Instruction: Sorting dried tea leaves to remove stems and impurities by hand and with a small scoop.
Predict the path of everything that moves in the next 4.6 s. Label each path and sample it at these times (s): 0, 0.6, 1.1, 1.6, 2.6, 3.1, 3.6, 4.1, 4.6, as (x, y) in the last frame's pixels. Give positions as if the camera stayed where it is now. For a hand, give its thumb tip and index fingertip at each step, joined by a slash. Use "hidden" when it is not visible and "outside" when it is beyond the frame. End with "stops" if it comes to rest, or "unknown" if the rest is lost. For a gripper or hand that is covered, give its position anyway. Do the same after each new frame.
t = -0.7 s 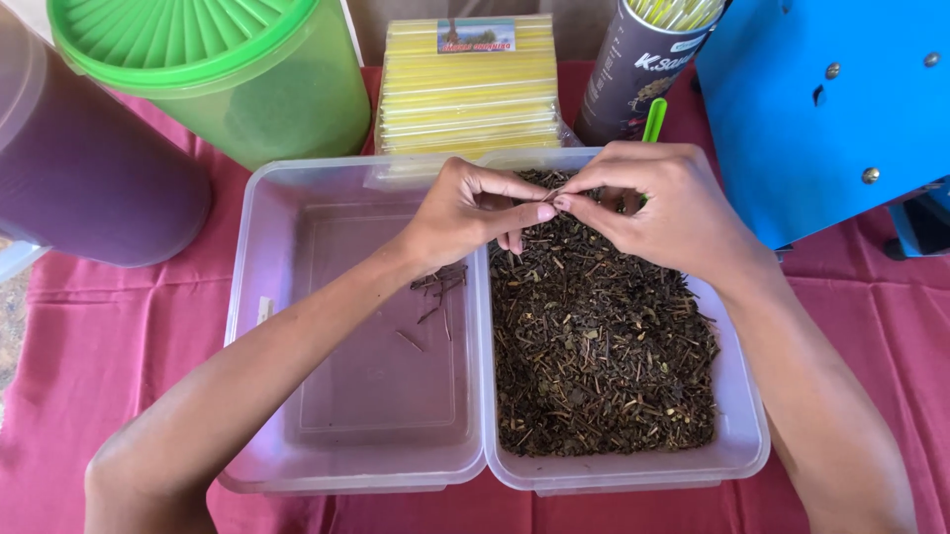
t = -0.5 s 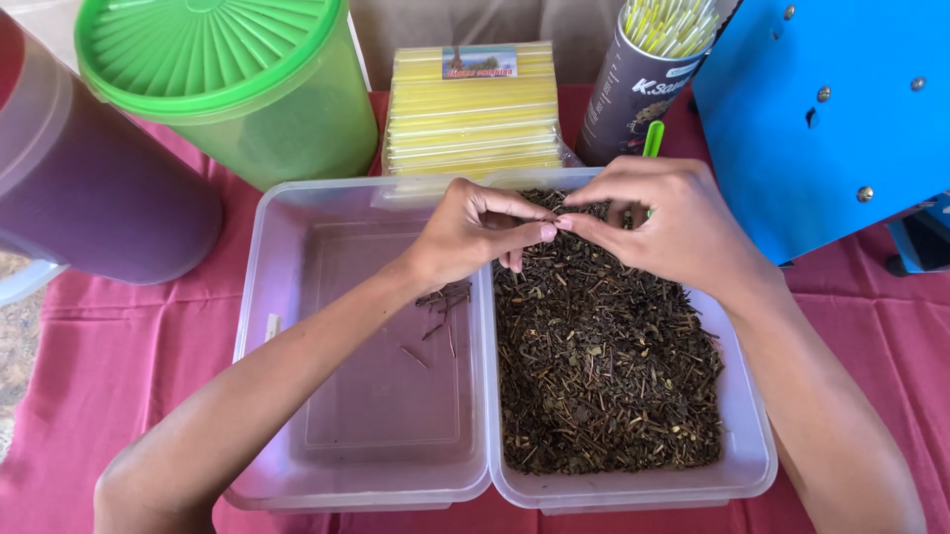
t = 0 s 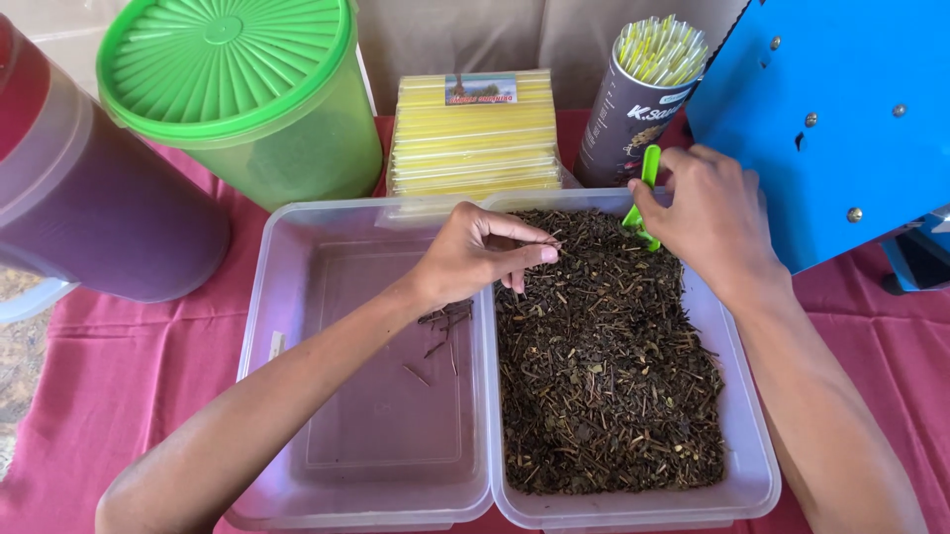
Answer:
small green plastic scoop: (644, 200) (659, 205) (649, 208) (635, 201) (650, 238) (634, 233) (614, 212) (631, 242) (644, 253)
right hand: (635, 186)/(667, 199) (654, 180)/(676, 185) (643, 195)/(649, 199) (625, 197)/(610, 208) (631, 235)/(648, 243) (617, 218)/(608, 215) (612, 189)/(608, 184) (613, 219)/(604, 179) (576, 274)/(571, 288)

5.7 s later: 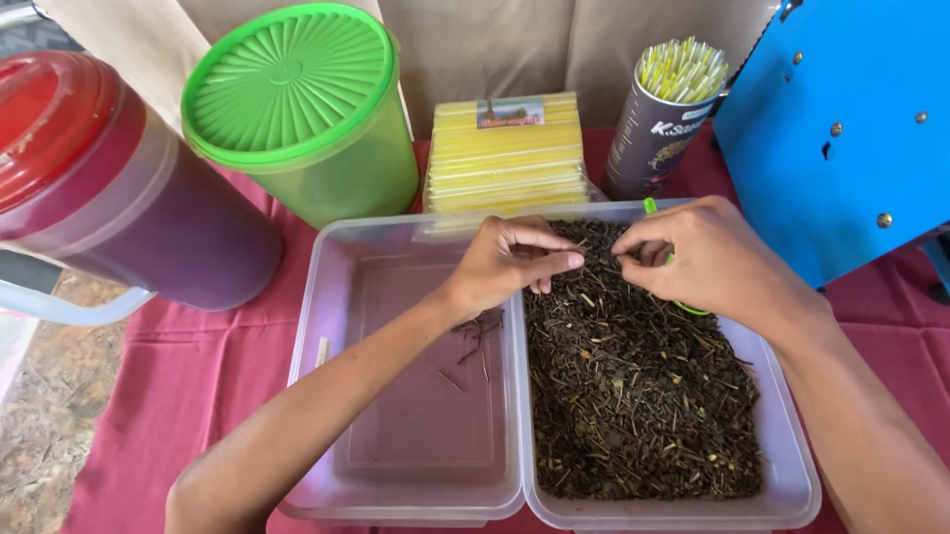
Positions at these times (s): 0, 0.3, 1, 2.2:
thin brown tea stem: (617, 257) (606, 246) (578, 251) (578, 254)
left hand: (579, 263)/(581, 256) (577, 263)/(583, 256) (577, 271)/(587, 256) (581, 269)/(585, 234)
right hand: (621, 263)/(613, 257) (628, 245)/(610, 232) (600, 255)/(580, 253) (594, 251)/(584, 252)

